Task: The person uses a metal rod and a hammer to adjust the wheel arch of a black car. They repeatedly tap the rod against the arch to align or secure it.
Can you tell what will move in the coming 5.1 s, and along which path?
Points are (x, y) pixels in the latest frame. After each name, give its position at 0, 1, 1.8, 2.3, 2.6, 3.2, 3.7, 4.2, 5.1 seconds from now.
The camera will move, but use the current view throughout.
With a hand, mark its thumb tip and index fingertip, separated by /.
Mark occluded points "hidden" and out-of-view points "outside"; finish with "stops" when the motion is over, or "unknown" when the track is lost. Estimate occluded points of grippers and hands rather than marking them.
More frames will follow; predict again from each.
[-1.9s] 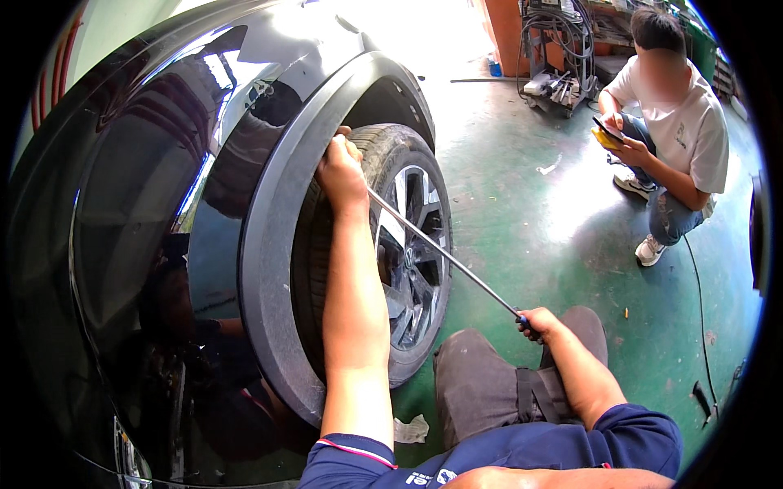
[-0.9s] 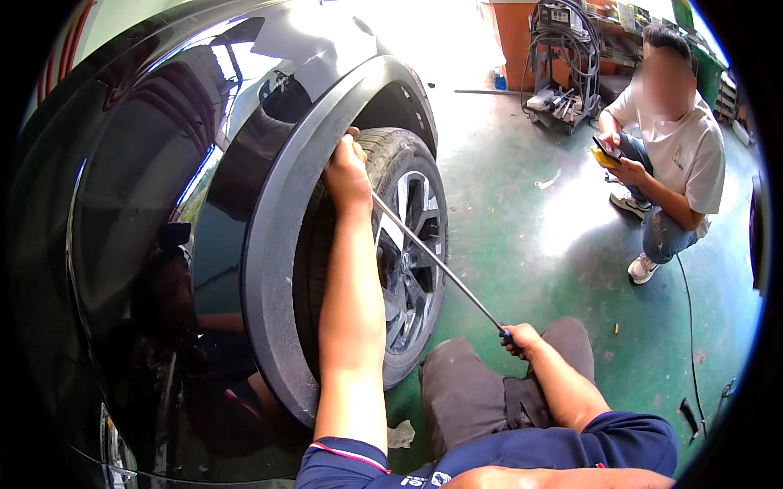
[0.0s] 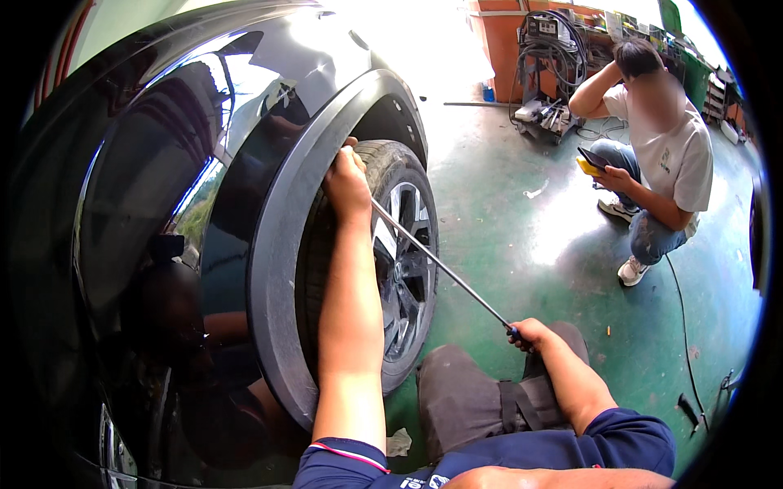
long metal rod with blue-black handle: (437, 260) (432, 265) (424, 275) (434, 264) (430, 268) (430, 266) (432, 268) (424, 273) (429, 274)
right hand: (510, 326)/(508, 336) (500, 330)/(501, 343) (491, 339)/(492, 351) (505, 329)/(507, 342) (500, 334)/(501, 345) (494, 336)/(494, 347) (503, 335)/(503, 346) (490, 343)/(489, 354) (493, 345)/(490, 354)

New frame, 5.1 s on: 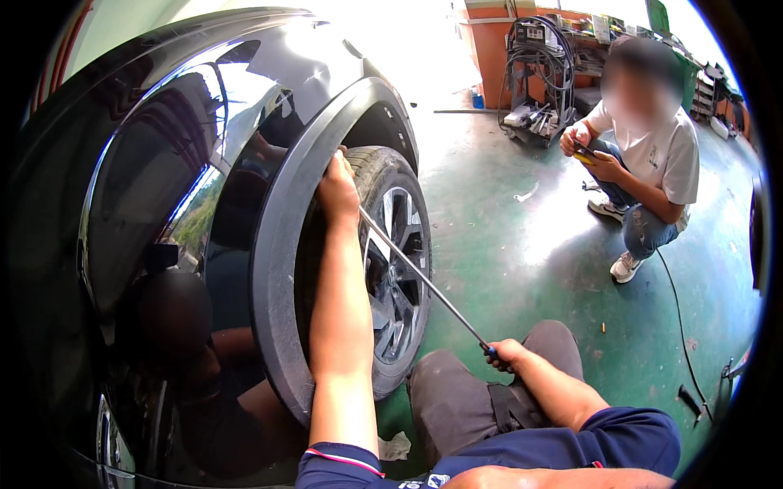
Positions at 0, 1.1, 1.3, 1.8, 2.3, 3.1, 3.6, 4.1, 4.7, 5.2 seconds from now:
right hand: (487, 345)/(484, 354) (498, 340)/(495, 348) (482, 346)/(482, 357) (497, 333)/(499, 345) (497, 334)/(496, 343) (489, 342)/(490, 352) (486, 346)/(488, 358) (489, 343)/(493, 355) stops

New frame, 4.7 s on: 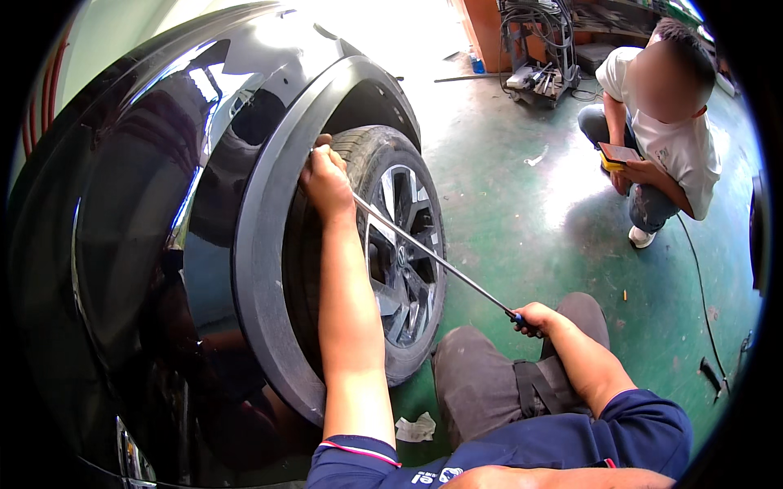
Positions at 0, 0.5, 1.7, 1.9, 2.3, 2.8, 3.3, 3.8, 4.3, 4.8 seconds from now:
long metal rod with blue-black handle: (426, 249) (428, 252) (417, 262) (422, 258) (420, 265) (419, 256) (422, 256) (423, 257) (420, 263) (417, 267)
right hand: (510, 312)/(514, 326) (513, 316)/(514, 325) (500, 326)/(500, 335) (505, 323)/(505, 331) (498, 331)/(498, 339) (505, 322)/(505, 332) (511, 317)/(513, 329) (509, 321)/(511, 332) (502, 329)/(503, 340) (497, 333)/(497, 343)

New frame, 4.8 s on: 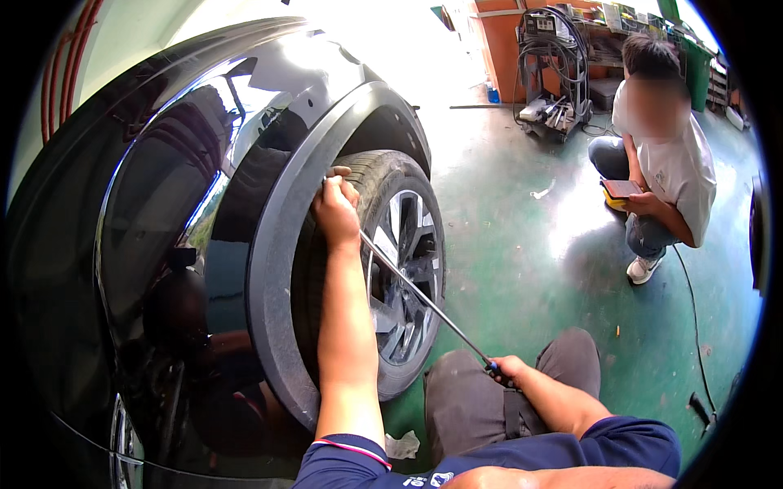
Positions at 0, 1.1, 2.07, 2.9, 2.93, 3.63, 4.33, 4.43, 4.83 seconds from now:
long metal rod with blue-black handle: (415, 290) (422, 273) (431, 273) (412, 278) (412, 278) (410, 274) (440, 295) (452, 302) (489, 330)
left hand: (335, 179)/(347, 174) (337, 164)/(348, 161) (338, 163)/(347, 159) (339, 164)/(347, 162) (338, 166)/(345, 164) (337, 155)/(343, 166) (483, 180)/(479, 191) (500, 183)/(496, 193) (569, 191)/(562, 194)
right hand: (488, 359)/(487, 369) (502, 342)/(501, 354) (503, 335)/(504, 348) (491, 344)/(489, 355) (489, 345)/(487, 356) (483, 342)/(483, 353) (517, 337)/(517, 337) (541, 336)/(540, 336) (584, 335)/(586, 332)

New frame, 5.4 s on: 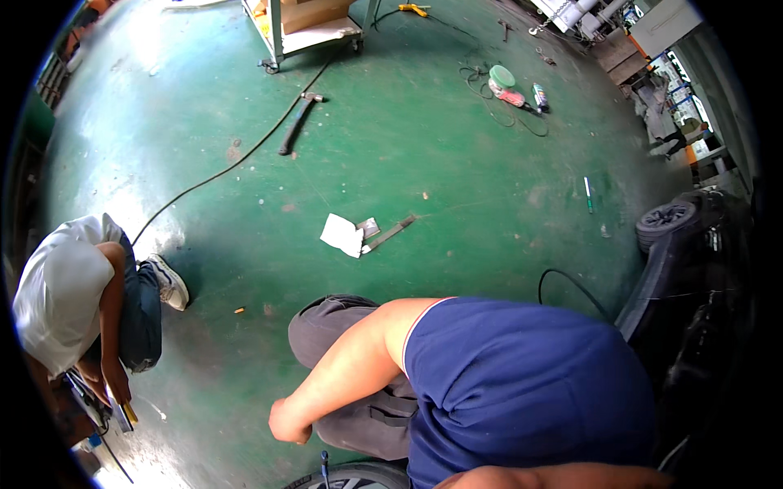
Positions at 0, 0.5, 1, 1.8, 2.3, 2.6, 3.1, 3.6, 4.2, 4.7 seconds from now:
wooden-handled hammer with red and yellow tips: hidden hidden hidden outside outside outside outside outside outside (229, 79)
left hand: (131, 388)/(129, 391) (172, 446)/(168, 450) outside (367, 365)/(354, 372) (272, 156)/(280, 166) (198, 108)/(205, 122) (467, 106)/(470, 114) (440, 41)/(436, 66) (518, 191)/(512, 192) (561, 206)/(554, 200)
right hand: (306, 431)/(304, 427) (311, 399)/(304, 388) (585, 281)/(589, 280) (481, 83)/(484, 92) (464, 41)/(474, 49) outside outside outside outside (266, 81)/(272, 80)

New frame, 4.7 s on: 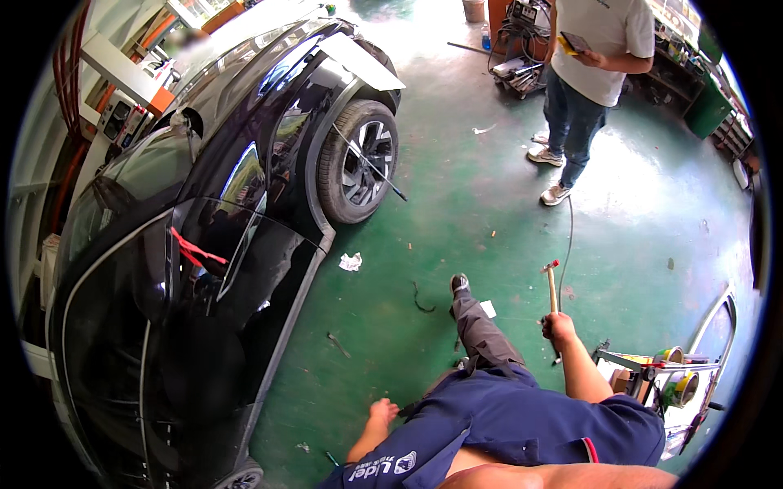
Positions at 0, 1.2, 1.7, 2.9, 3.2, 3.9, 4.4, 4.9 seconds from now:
wooden-handled hammer with red and yellow tips: (553, 300) (402, 141) (358, 99) stops
left hand: (388, 399)/(392, 402) (341, 132)/(344, 132) stops
right hand: (548, 315)/(547, 318) (414, 161)/(414, 168) (362, 115)/(364, 122) stops

